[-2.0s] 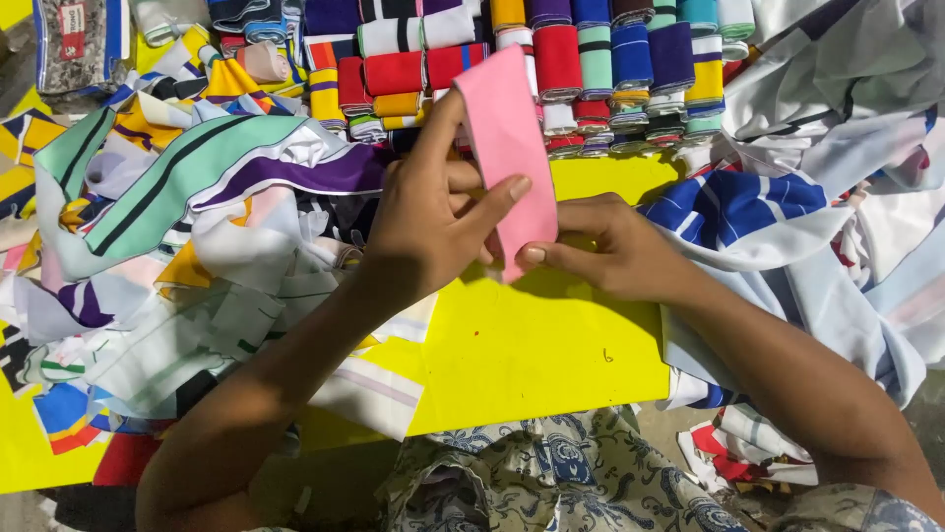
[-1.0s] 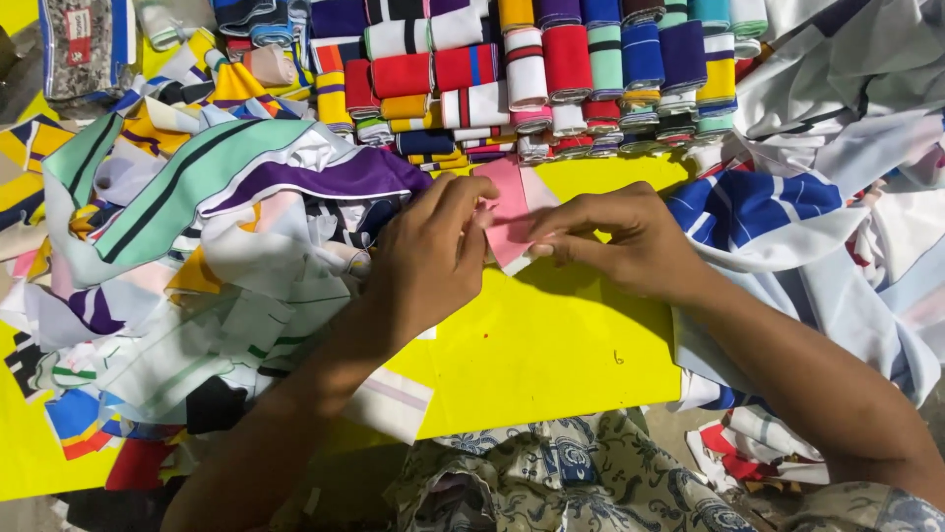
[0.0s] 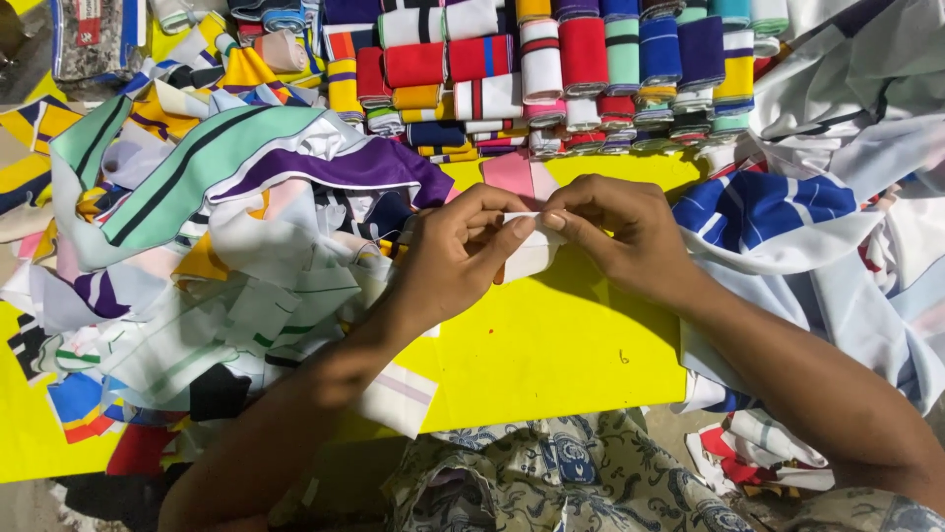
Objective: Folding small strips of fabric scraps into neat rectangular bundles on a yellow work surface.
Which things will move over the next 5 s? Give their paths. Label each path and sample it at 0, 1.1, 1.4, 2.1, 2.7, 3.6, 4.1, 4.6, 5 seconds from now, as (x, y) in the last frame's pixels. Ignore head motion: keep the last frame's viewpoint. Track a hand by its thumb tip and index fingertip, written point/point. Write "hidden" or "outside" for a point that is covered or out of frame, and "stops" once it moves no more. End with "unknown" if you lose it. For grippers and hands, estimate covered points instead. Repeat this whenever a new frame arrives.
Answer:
pink fabric strip: (526, 225) (531, 213) (527, 208) (532, 211) (536, 212) (533, 204) (533, 205) (534, 210) (509, 205)
left hand: (528, 222)/(530, 213) (525, 212)/(525, 197) (518, 208)/(517, 195) (519, 220)/(525, 207) (514, 219)/(525, 201) (527, 220)/(519, 194) (528, 221)/(527, 209) (517, 221)/(522, 204) (474, 197)/(497, 191)

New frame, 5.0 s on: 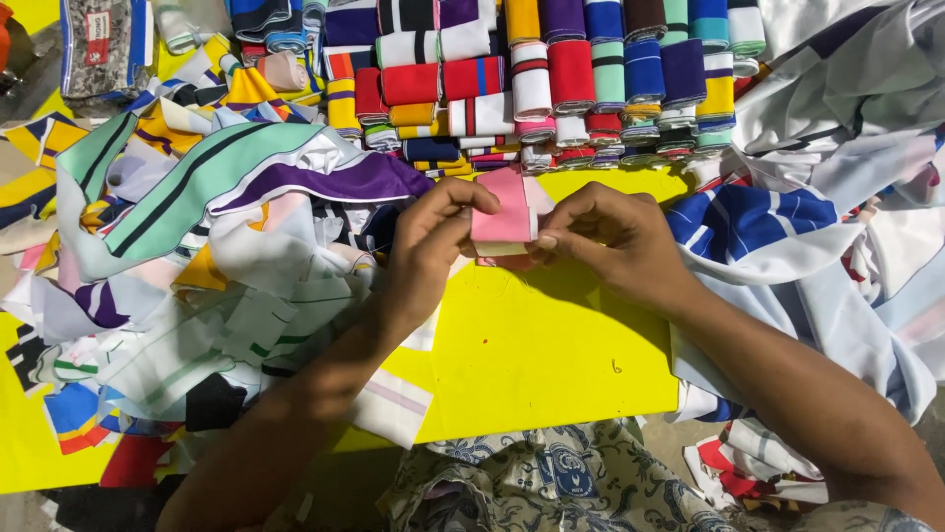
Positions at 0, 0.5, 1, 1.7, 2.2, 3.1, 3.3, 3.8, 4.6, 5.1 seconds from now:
pink fabric strip: (503, 219) (514, 219) (522, 226) (532, 235) (529, 231) (525, 216) (526, 216) (525, 218) (529, 225) (532, 233)
left hand: (469, 212)/(491, 205) (501, 224)/(500, 208) (525, 246)/(524, 215) (528, 250)/(532, 228) (513, 240)/(519, 217) (519, 236)/(520, 210) (518, 235)/(521, 210) (515, 233)/(518, 207) (523, 245)/(526, 220) (506, 229)/(521, 212)
right hand: (545, 242)/(546, 232) (550, 237)/(543, 234) (545, 237)/(539, 217) (552, 244)/(540, 221) (561, 234)/(545, 215) (550, 230)/(534, 160) (549, 230)/(536, 158) (545, 234)/(530, 162) (545, 237)/(536, 215) (562, 230)/(547, 211)

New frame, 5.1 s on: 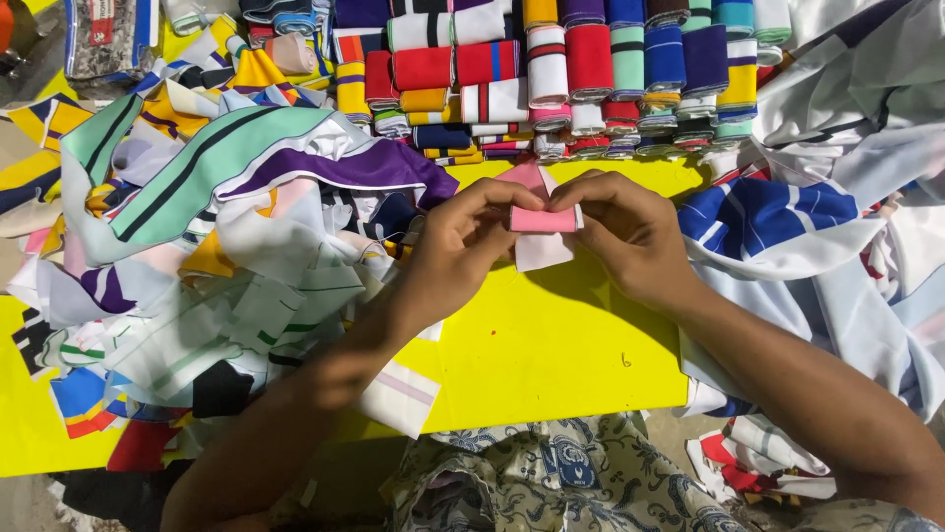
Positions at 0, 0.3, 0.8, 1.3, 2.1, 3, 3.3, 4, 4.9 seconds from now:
left hand: (517, 218)/(531, 200) (528, 227)/(536, 205) (529, 224)/(531, 200) (536, 232)/(531, 206) (501, 208)/(527, 200) (532, 228)/(530, 206) (530, 231)/(529, 208) (535, 239)/(537, 215) (532, 231)/(532, 207)
right hand: (572, 219)/(558, 200) (583, 220)/(548, 202) (557, 225)/(547, 201) (558, 224)/(549, 201) (573, 232)/(552, 210) (556, 230)/(545, 205) stops

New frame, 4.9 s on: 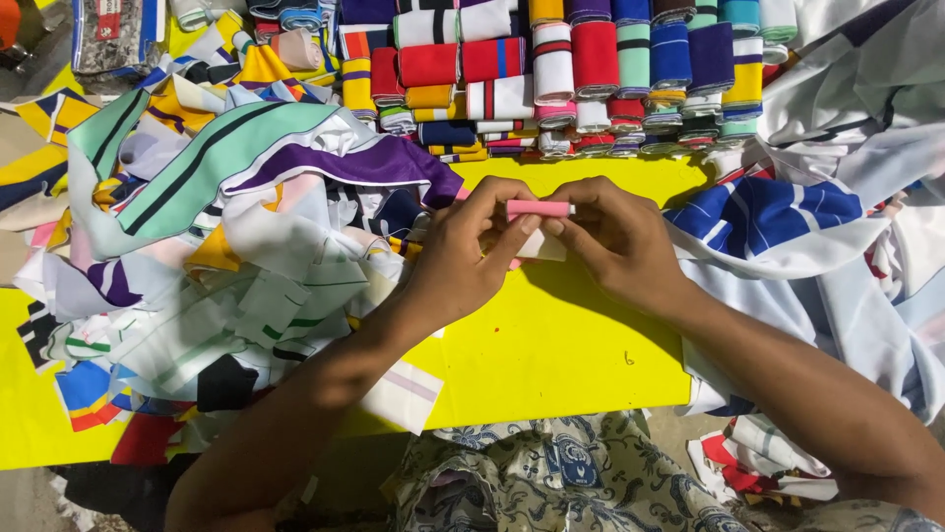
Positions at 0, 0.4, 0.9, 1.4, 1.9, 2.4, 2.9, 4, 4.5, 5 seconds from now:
left hand: (534, 228)/(534, 204) (534, 233)/(537, 210) (515, 234)/(534, 213) (539, 234)/(538, 196) (536, 232)/(537, 207) (516, 222)/(529, 205) (538, 228)/(537, 204) (537, 231)/(534, 194) (508, 207)/(531, 193) (533, 221)/(532, 202)
right hand: (560, 226)/(551, 201) (565, 227)/(555, 201) (575, 228)/(555, 209) (559, 224)/(551, 198) (564, 221)/(555, 198) (575, 228)/(551, 206) (560, 215)/(555, 183) (565, 221)/(560, 197) (581, 220)/(569, 203) (560, 220)/(553, 198)

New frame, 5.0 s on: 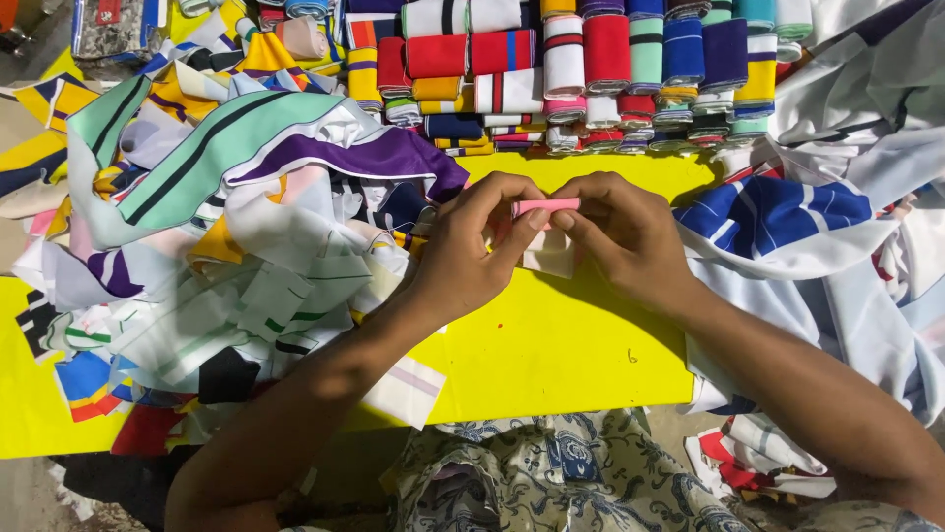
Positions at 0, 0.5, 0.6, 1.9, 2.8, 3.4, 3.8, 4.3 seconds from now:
pink fabric strip: (546, 210) (554, 211) (554, 211) (551, 210) (557, 206) (566, 210) (555, 209) (556, 207)
left hand: (541, 218)/(541, 199) (544, 227)/(548, 196) (543, 225)/(549, 201) (546, 226)/(548, 202) (539, 220)/(539, 199) (523, 207)/(538, 183) (549, 223)/(548, 199) (546, 220)/(548, 196)
right hand: (568, 218)/(561, 195) (577, 216)/(573, 194) (574, 220)/(570, 194) (563, 218)/(556, 199) (573, 218)/(558, 194) (598, 215)/(579, 196) (567, 220)/(555, 199) (573, 217)/(564, 188)

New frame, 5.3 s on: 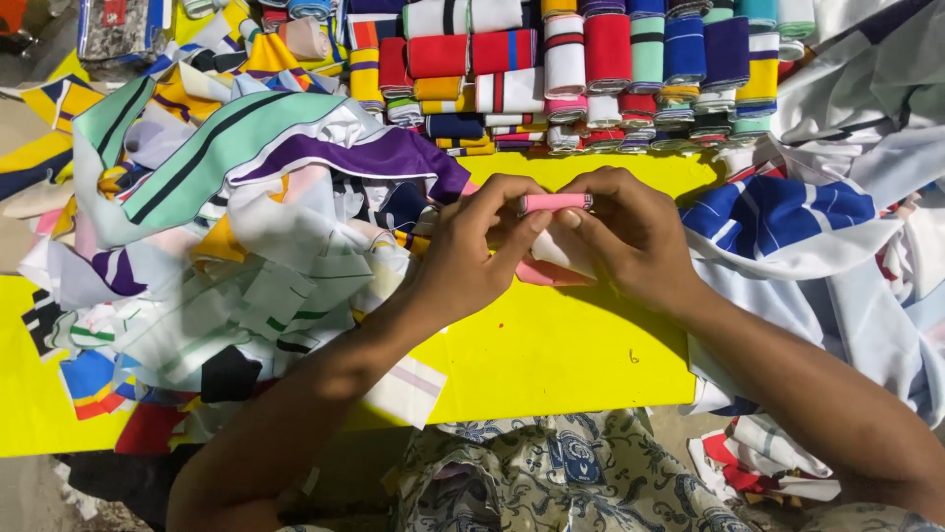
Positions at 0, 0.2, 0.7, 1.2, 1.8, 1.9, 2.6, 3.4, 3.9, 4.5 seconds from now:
pink fabric strip: (555, 205) (554, 204) (560, 213) (609, 176) (673, 122) (673, 121) (570, 208) (556, 210) stops
left hand: (543, 226)/(545, 195) (544, 220)/(546, 192) (540, 224)/(543, 190) (574, 265)/(562, 263) (581, 277)/(526, 257) (583, 287)/(528, 254) (549, 235)/(534, 183) (547, 228)/(547, 199) (545, 229)/(539, 174) (553, 230)/(553, 199)
right hand: (572, 216)/(563, 191) (572, 217)/(564, 191) (580, 217)/(571, 193) (636, 171)/(636, 149) (718, 110)/(728, 90) (719, 113)/(729, 90) (607, 219)/(583, 199) (570, 224)/(561, 193) (581, 223)/(559, 200) (575, 215)/(568, 187)

